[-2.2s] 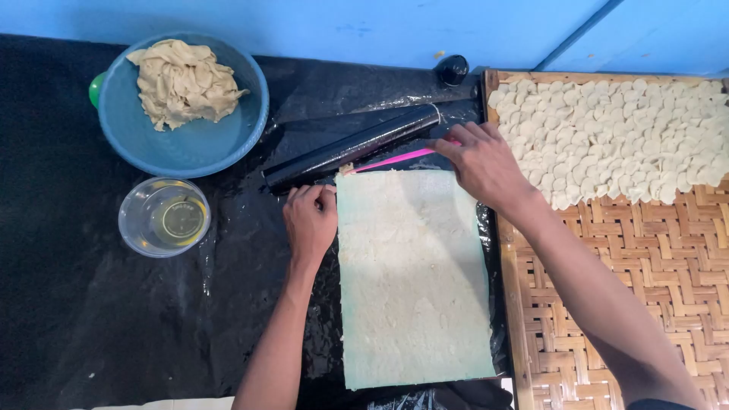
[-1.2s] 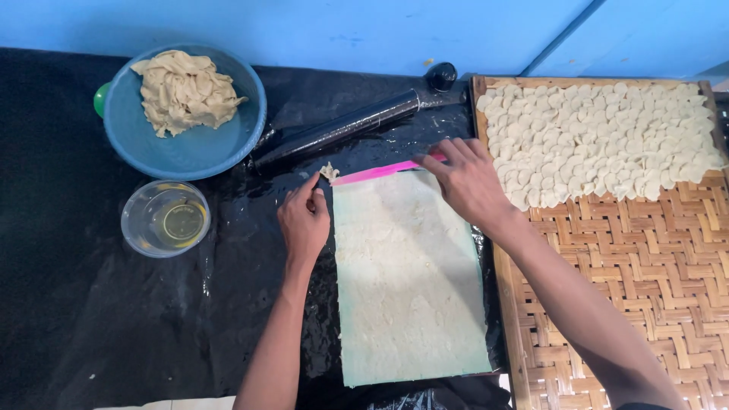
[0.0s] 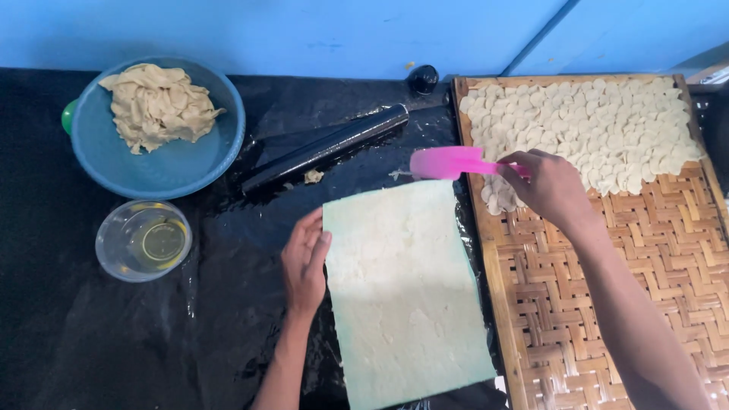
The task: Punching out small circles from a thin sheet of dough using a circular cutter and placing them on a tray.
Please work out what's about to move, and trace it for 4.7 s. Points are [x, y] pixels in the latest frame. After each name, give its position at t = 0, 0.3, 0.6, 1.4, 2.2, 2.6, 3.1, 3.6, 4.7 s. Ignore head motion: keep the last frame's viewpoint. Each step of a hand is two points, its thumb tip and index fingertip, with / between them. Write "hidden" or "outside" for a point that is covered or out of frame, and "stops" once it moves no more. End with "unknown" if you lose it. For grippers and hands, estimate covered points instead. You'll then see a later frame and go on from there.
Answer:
pink spatula: [469, 163] [463, 165] [470, 146] [369, 168] [324, 165] [329, 170] [277, 141] [256, 94] [247, 142]
thin dough sheet on green backing: [404, 292] [408, 295] [406, 296] [403, 307] [401, 311] [401, 311] [401, 311] [401, 311] [402, 301]
black rolling pin: [326, 150] [326, 150] [326, 150] [326, 150] [326, 150] [315, 140] [316, 153] stops
small dough scrap: [313, 177] [313, 177] [313, 177] [306, 173] [266, 203] [268, 200] [206, 141] [170, 177] [170, 177]
left hand: [327, 234]/[324, 210] [328, 253]/[322, 225] [326, 254]/[320, 227] [319, 256]/[315, 226] [318, 257]/[312, 225] [316, 262]/[311, 228] [315, 256]/[311, 224] [303, 237]/[311, 223] [321, 197]/[337, 192]
right hand: [501, 171]/[503, 166] [487, 161]/[495, 156] [496, 145]/[502, 140] [383, 171]/[390, 166] [335, 179]/[345, 163] [337, 183]/[347, 166] [300, 166]/[301, 159] [300, 135]/[287, 106] [418, 123]/[432, 106]

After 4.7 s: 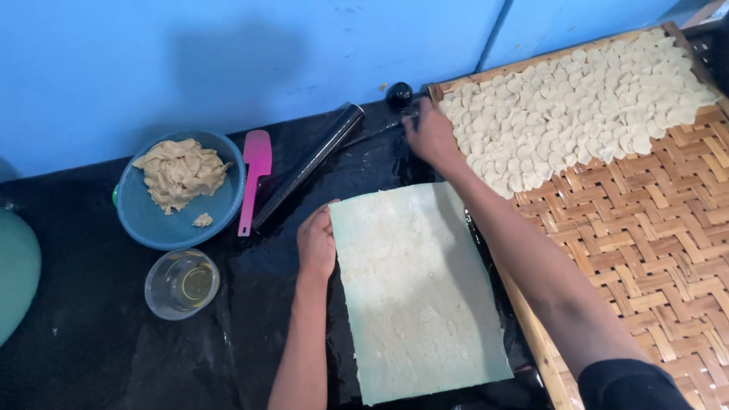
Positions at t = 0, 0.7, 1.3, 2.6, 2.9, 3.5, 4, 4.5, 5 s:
thin dough sheet on green backing: [415, 290] [408, 270] stops
small black round cutter: [399, 97] [472, 184] [459, 181] [316, 208] [313, 211] [326, 203] [342, 198] [347, 199] [361, 180]
left hand: [325, 209]/[339, 202] [334, 224]/[335, 216] [331, 231]/[328, 211] [300, 213]/[304, 201] stops
right hand: [403, 123]/[413, 105] [464, 171]/[481, 186] [464, 169]/[462, 184] [317, 221]/[325, 202] [315, 222]/[317, 199] [323, 212]/[338, 197] [341, 210]/[346, 188] [340, 207]/[354, 182] [352, 189]/[366, 165]

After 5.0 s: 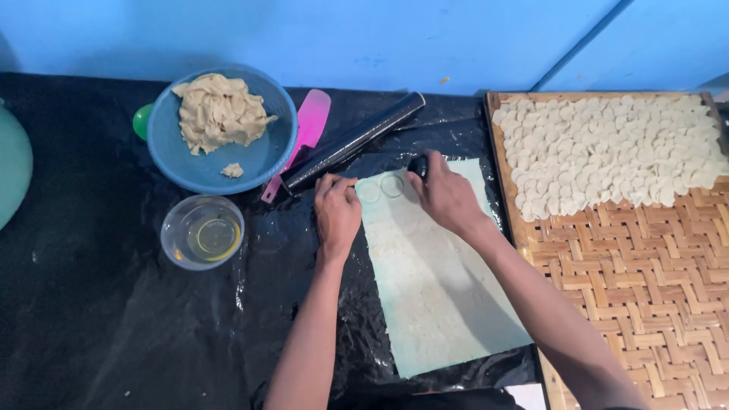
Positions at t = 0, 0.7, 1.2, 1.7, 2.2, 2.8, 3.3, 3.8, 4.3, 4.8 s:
small black round cutter: [419, 169] [409, 176] [409, 178] [442, 177] [433, 178] [469, 164] [458, 173] [469, 165] [480, 173] [475, 171]
right hand: [409, 176]/[426, 156] [401, 181]/[420, 169] [403, 187]/[418, 174] [435, 189]/[452, 169] [424, 184]/[440, 168] [459, 170]/[478, 153] [445, 176]/[469, 169] [465, 161]/[484, 151] [473, 183]/[491, 164] [467, 170]/[488, 170]

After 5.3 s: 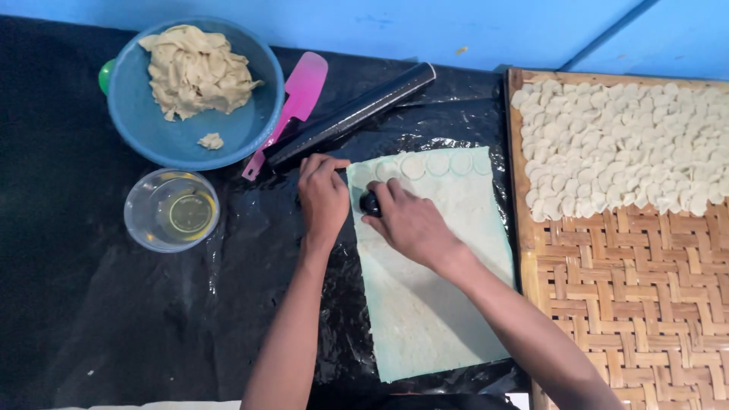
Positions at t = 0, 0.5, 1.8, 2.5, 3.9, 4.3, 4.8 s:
small black round cutter: [371, 203] [360, 204] [363, 225] [385, 193] [408, 193] [411, 185] [442, 177]
right hand: [364, 219]/[378, 188] [351, 214]/[368, 191] [354, 241]/[374, 217] [370, 203]/[396, 190] [397, 201]/[413, 179] [401, 193]/[418, 173] [431, 182]/[453, 167]

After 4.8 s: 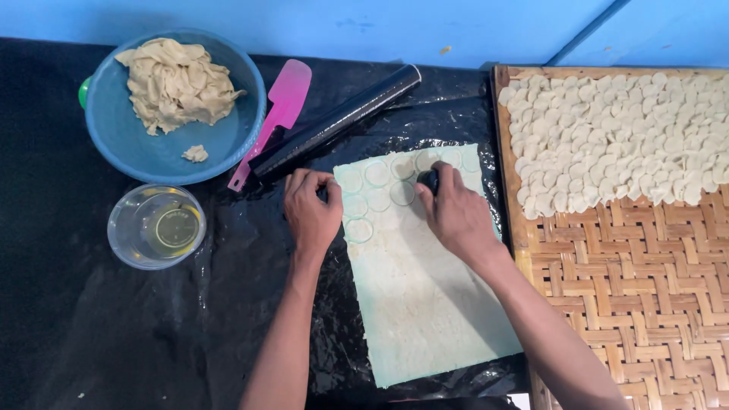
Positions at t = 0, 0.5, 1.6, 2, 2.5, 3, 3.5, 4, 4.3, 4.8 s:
thin dough sheet on green backing: [424, 264] [424, 264] [424, 264] [424, 264] [424, 264] [424, 264] [424, 264] [424, 264] [414, 223] [412, 218]
small black round cutter: [428, 181] [427, 188] [455, 186] [443, 181] [465, 171] [469, 181] [468, 180] [473, 379] [464, 326] [378, 185]
left hand: [330, 182]/[329, 180] [332, 181]/[330, 183] [329, 178]/[327, 181] [329, 179]/[327, 182] [329, 178]/[326, 182] [332, 177]/[329, 182] [332, 177]/[330, 181] [330, 175]/[329, 180] [324, 157]/[327, 143] [323, 149]/[323, 144]
right hand: [417, 186]/[439, 170] [419, 202]/[437, 177] [445, 191]/[466, 170] [430, 186]/[456, 178] [455, 178]/[476, 169] [455, 184]/[481, 176] [462, 185]/[484, 178] [470, 389]/[475, 360] [458, 337]/[469, 322] [369, 200]/[387, 171]

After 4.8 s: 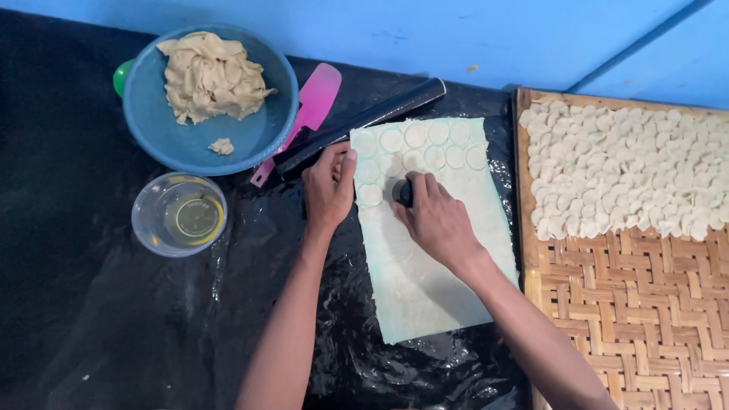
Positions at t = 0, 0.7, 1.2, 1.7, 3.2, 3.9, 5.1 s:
small black round cutter: [403, 192] [388, 188] [389, 190] [430, 184] [413, 187] [423, 183] [437, 185]
left hand: [353, 152]/[352, 147] [359, 155]/[355, 149] [359, 155]/[354, 150] [353, 157]/[353, 152] [353, 161]/[349, 165] stops
right hand: [394, 206]/[413, 179] [376, 199]/[398, 183] [377, 203]/[393, 181] [421, 192]/[440, 169] [405, 190]/[426, 175] [413, 194]/[431, 184] [426, 195]/[440, 175]

